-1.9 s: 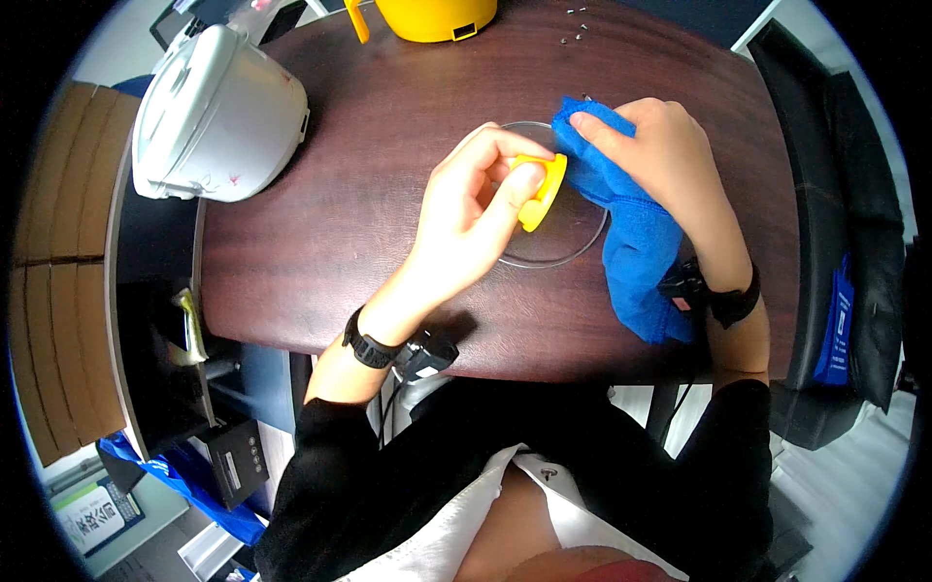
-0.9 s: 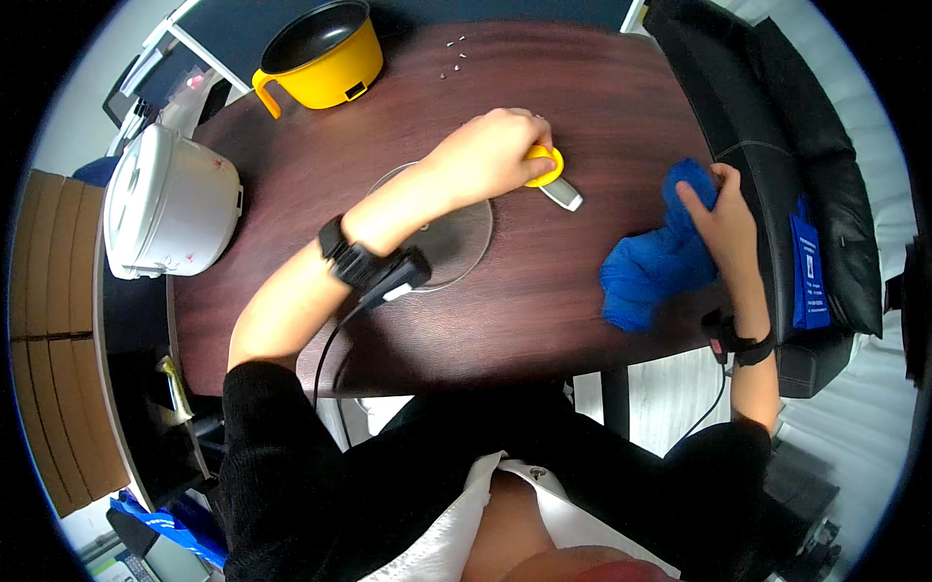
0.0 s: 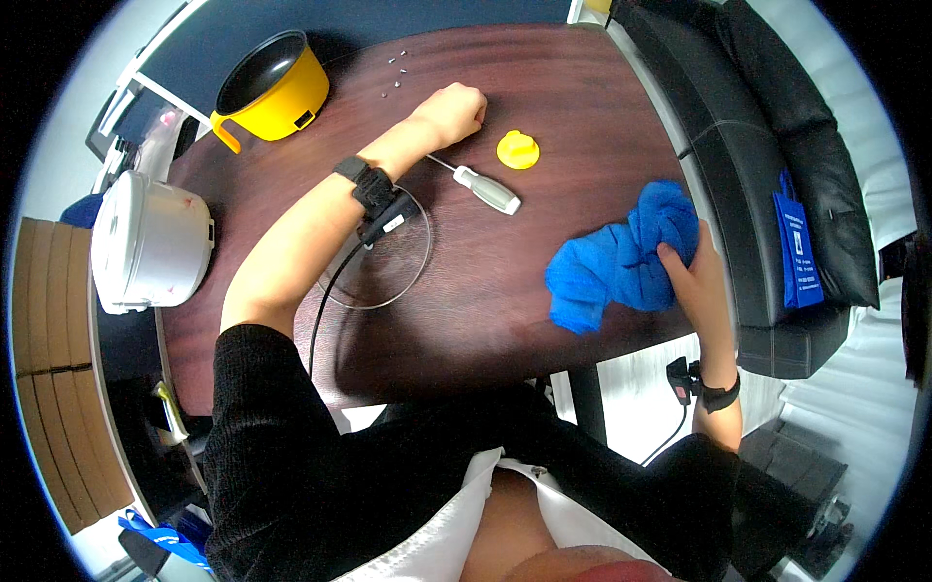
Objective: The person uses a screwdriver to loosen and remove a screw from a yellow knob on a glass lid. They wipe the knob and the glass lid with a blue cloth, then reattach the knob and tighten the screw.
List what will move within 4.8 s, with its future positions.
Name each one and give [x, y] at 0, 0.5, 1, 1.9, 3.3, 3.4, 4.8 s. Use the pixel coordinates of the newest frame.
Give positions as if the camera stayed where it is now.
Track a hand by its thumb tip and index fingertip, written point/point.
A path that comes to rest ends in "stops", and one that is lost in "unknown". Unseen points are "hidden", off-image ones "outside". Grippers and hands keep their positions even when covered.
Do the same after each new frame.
blue cloth: [623, 259] [605, 237] [605, 247] [590, 268] [647, 265] [632, 277] [466, 199]
yellow lid knob: [517, 148] [517, 148] [517, 148] [517, 148] [517, 148] [517, 148] [382, 143]
left hand: [476, 124]/[474, 117] [614, 210]/[625, 203] [609, 217]/[617, 206] [601, 217]/[600, 189] [477, 134]/[473, 128] [478, 143]/[474, 135] [416, 176]/[403, 98]
right hand: [660, 248]/[678, 219] [625, 221]/[643, 171] [641, 218]/[622, 195] [624, 210]/[600, 193] [711, 203]/[701, 191] [673, 214]/[682, 194] [415, 127]/[450, 82]

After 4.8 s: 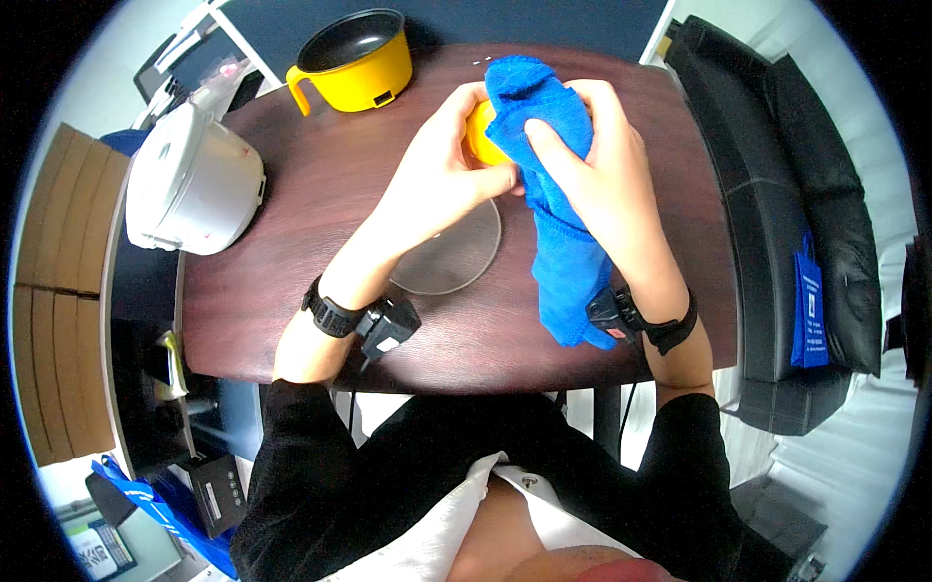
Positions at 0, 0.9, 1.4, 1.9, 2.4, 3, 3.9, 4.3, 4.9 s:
blue cloth: [559, 204] [510, 188] [514, 191] [464, 208] [520, 185] [472, 219] [487, 189] [472, 212] [482, 193]
yellow lid knob: [486, 134] [449, 124] [459, 113] [385, 130] [391, 107] [408, 114] [411, 131] [399, 118] [429, 126]
left hand: [518, 172]/[516, 97] [474, 126]/[485, 95] [480, 124]/[489, 94] [376, 104]/[417, 64] [374, 71]/[422, 39] [393, 84]/[437, 54] [391, 142]/[436, 74] [343, 113]/[405, 59] [400, 117]/[475, 93]
right hand: [529, 126]/[563, 94] [506, 131]/[496, 81] [512, 128]/[512, 82] [461, 179]/[444, 124] [520, 144]/[519, 85] [462, 221]/[439, 167] [471, 190]/[460, 129] [459, 222]/[447, 163] [468, 199]/[463, 134]

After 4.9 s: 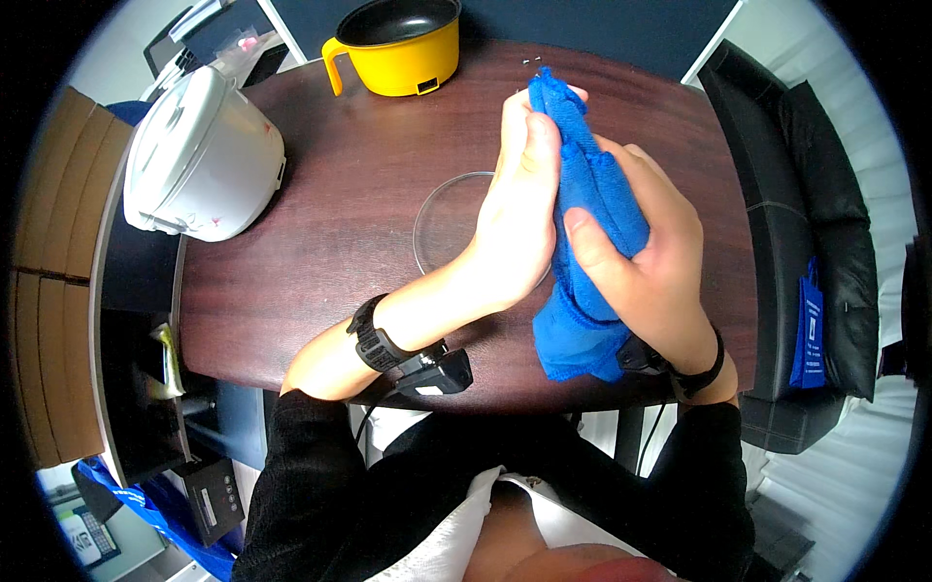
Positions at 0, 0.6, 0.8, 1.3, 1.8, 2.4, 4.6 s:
blue cloth: [590, 211] [620, 234] [642, 212] [624, 227] [610, 214] [619, 212] [773, 255]
yellow lid knob: [544, 124] [570, 140] [559, 130] [584, 129] [600, 118] [582, 106] [618, 174]
left hand: [519, 107]/[584, 98] [600, 124]/[587, 105] [553, 95]/[556, 109] [610, 161]/[627, 124] [555, 131]/[584, 98] [567, 116]/[577, 101] [499, 158]/[483, 140]
right hand: [570, 215]/[578, 142] [640, 163]/[652, 105] [658, 152]/[679, 96] [619, 169]/[627, 99] [607, 216]/[590, 155] [613, 191]/[610, 130] [836, 180]/[826, 162]

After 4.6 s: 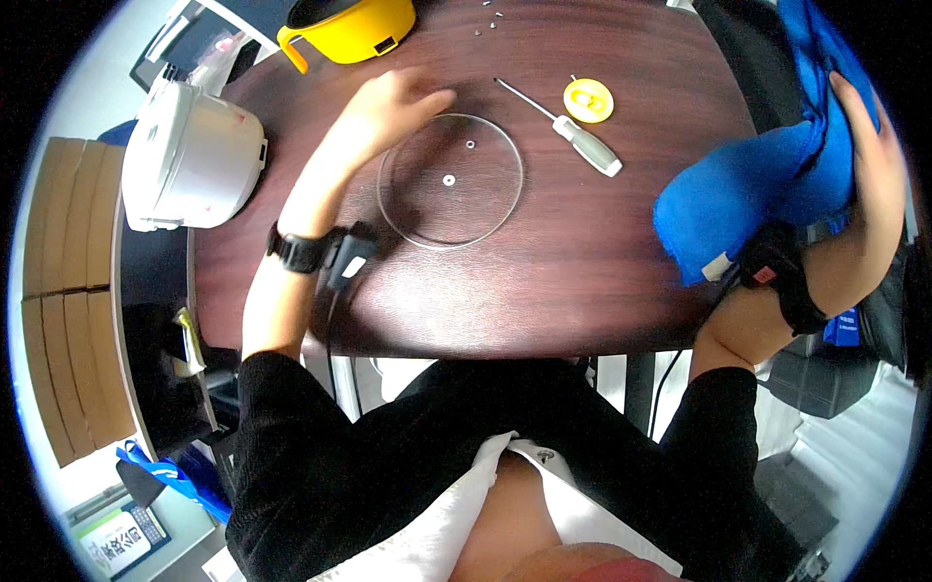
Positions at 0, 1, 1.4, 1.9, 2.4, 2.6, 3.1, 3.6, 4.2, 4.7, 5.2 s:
blue cloth: [779, 172] [674, 143] [447, 206] [487, 214] [433, 251] [463, 215] [445, 223] [445, 227] [488, 198] [475, 202] [531, 160]
round glass lid: [450, 180] [416, 172] [401, 164] [369, 165] [345, 155] [337, 155] [335, 157] [340, 151] [353, 143] [370, 145] [334, 141]
left hand: [450, 101]/[436, 87] [361, 147]/[385, 137] [336, 145]/[384, 121] [298, 149]/[352, 115] [284, 155]/[330, 116] [279, 157]/[321, 115] [287, 158]/[319, 111] [317, 156]/[325, 113] [318, 153]/[333, 114] [322, 153]/[343, 113] [292, 150]/[319, 110]
right hand: [837, 77]/[824, 61] [677, 36]/outside [401, 134]/[356, 110] [450, 137]/[423, 107] [387, 194]/[376, 174] [408, 139]/[398, 124] [401, 163]/[381, 139] [403, 163]/[372, 141] [437, 114]/[433, 115] [468, 130]/[439, 126] [504, 40]/[502, 29]

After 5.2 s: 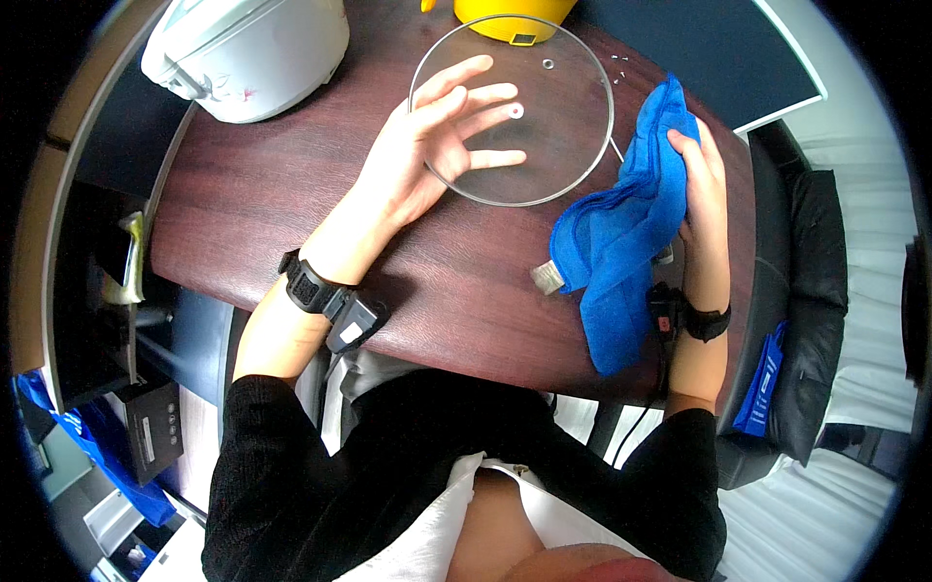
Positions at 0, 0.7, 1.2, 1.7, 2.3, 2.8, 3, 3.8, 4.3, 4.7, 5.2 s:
blue cloth: [629, 226] [527, 268] [562, 281] [532, 233] [563, 287] [539, 268] [538, 240] [591, 268] [547, 244] [549, 239] [566, 280]
round glass lid: [513, 111] [494, 112] [491, 105] [512, 128] [501, 119] [525, 147] [521, 151] [507, 147] [516, 163] [521, 160] [508, 141]
left hand: [459, 86]/[491, 64] [426, 74]/[473, 60] [423, 70]/[472, 57] [417, 70]/[487, 65] [407, 60]/[473, 58] [452, 83]/[509, 92] [450, 89]/[518, 104] [464, 100]/[488, 83] [455, 94]/[505, 103] [454, 94]/[503, 101] [429, 80]/[487, 77]
right hand: [675, 129]/[666, 113] [499, 209]/[494, 166] [551, 234]/[530, 202] [487, 125]/[489, 83] [541, 234]/[518, 204] [486, 201]/[482, 166] [484, 141]/[493, 106] [559, 187]/[565, 165] [505, 129]/[515, 103] [504, 125]/[506, 98] [545, 215]/[541, 196]

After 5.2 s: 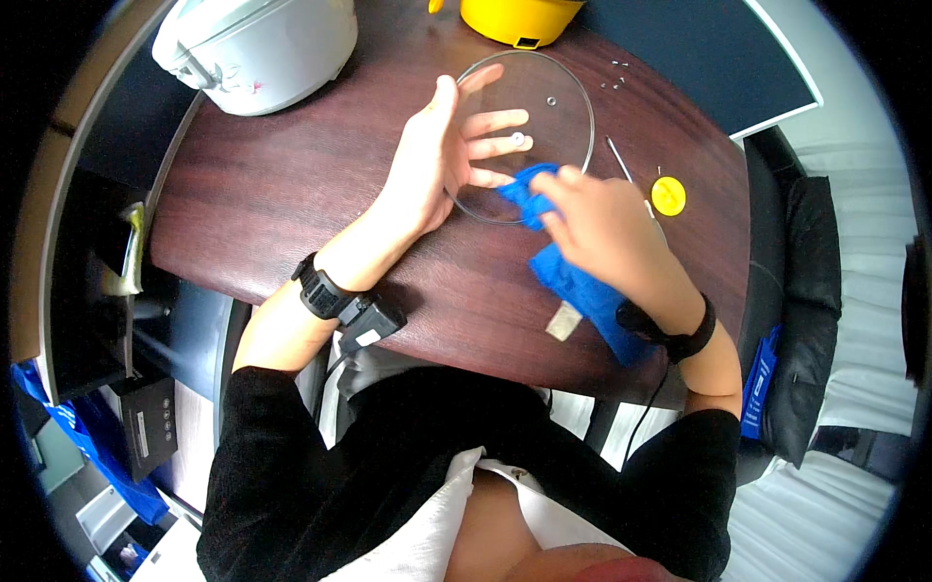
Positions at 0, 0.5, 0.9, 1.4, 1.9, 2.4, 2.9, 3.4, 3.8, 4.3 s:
blue cloth: [571, 276] [552, 249] [573, 268] [572, 255] [581, 248] [543, 261] [592, 262] [537, 277] [578, 252] [584, 254]
round glass lid: [518, 138] [532, 159] [524, 151] [528, 159] [526, 155] [529, 154] [513, 142] [516, 143] [519, 155] [517, 146]
left hand: [446, 76]/[498, 76] [467, 88]/[513, 97] [452, 82]/[504, 86] [465, 87]/[512, 96] [489, 104]/[507, 91] [482, 104]/[502, 91] [460, 89]/[484, 79] [463, 98]/[489, 85] [473, 102]/[495, 92] [478, 102]/[491, 88]
right hand: [551, 212]/[547, 193] [506, 158]/[504, 132] [553, 199]/[555, 177] [527, 162]/[530, 136] [550, 144]/[553, 121] [497, 161]/[508, 130] [565, 145]/[576, 127] [480, 178]/[490, 153] [553, 134]/[562, 113] [558, 133]/[571, 116]

